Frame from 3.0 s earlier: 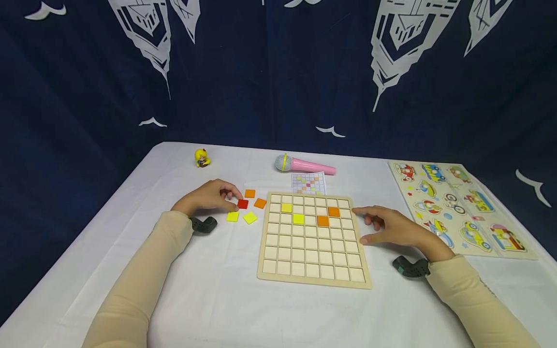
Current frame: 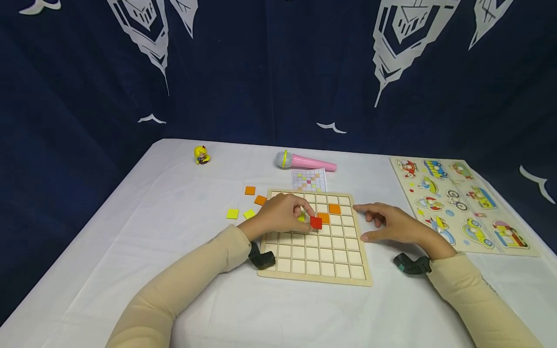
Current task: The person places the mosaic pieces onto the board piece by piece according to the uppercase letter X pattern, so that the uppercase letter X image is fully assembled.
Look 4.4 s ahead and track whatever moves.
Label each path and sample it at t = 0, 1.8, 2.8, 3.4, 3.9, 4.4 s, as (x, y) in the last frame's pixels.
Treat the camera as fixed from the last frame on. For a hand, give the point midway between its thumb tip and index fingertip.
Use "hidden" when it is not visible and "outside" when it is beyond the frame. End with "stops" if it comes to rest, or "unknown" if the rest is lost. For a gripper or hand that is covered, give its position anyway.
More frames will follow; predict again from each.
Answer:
orange square mosaic tile: (250, 190) (250, 190) (250, 190) (251, 191) (253, 189) (266, 190)
left hand: (317, 224) (291, 194) (256, 191) (255, 192) (259, 189) (271, 193)

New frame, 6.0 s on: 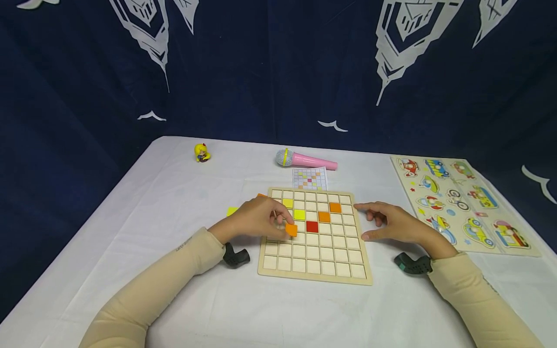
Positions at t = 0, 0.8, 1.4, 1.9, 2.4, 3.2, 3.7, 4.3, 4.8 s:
yellow square mosaic tile: (250, 214) (250, 214) (250, 214) (250, 214) (250, 214) (252, 214) (250, 213) (255, 209) (267, 207)
left hand: (296, 234) (300, 239) (304, 240) (294, 229) (274, 208) (257, 212) (255, 213) (258, 211) (270, 210)

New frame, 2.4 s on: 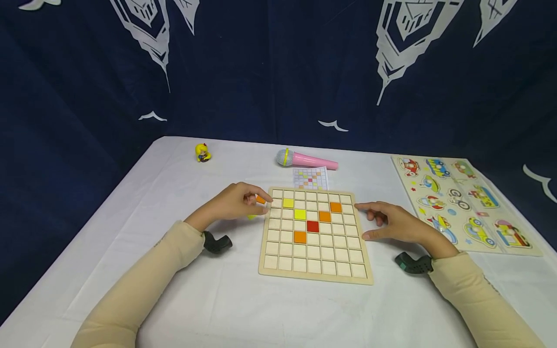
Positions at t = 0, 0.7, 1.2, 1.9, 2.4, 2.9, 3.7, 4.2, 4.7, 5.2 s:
yellow square mosaic tile: (252, 217) (252, 213) (251, 213) (255, 209) (268, 207) (281, 211) (318, 222) (334, 232) (329, 241) (327, 239)
left hand: (275, 207) (257, 212) (256, 213) (258, 211) (271, 210) (283, 214) (320, 224) (337, 235) (331, 242) (330, 241)

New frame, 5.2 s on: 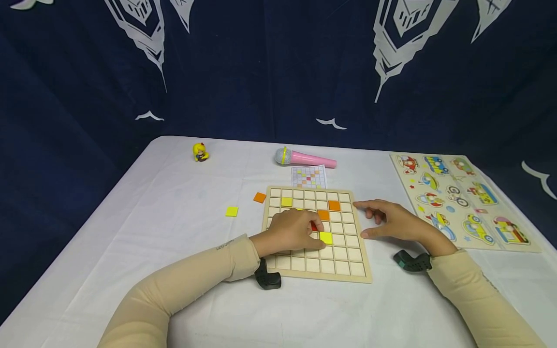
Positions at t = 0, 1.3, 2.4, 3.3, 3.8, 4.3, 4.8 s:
orange square mosaic tile: (259, 197) (259, 197) (259, 198) (262, 201) (275, 218) (284, 236) (284, 246)
left hand: (329, 240) (287, 229) (265, 199) (266, 203) (279, 221) (287, 239) (287, 250)

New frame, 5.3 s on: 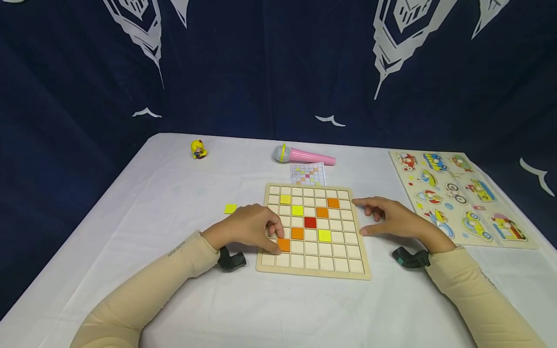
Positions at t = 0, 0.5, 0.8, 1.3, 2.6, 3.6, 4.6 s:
yellow square mosaic tile: (230, 209) (230, 209) (230, 209) (230, 209) (244, 202) (302, 229) (341, 249)
left hand: (286, 248) (278, 237) (266, 220) (244, 208) (246, 204) (303, 230) (341, 249)

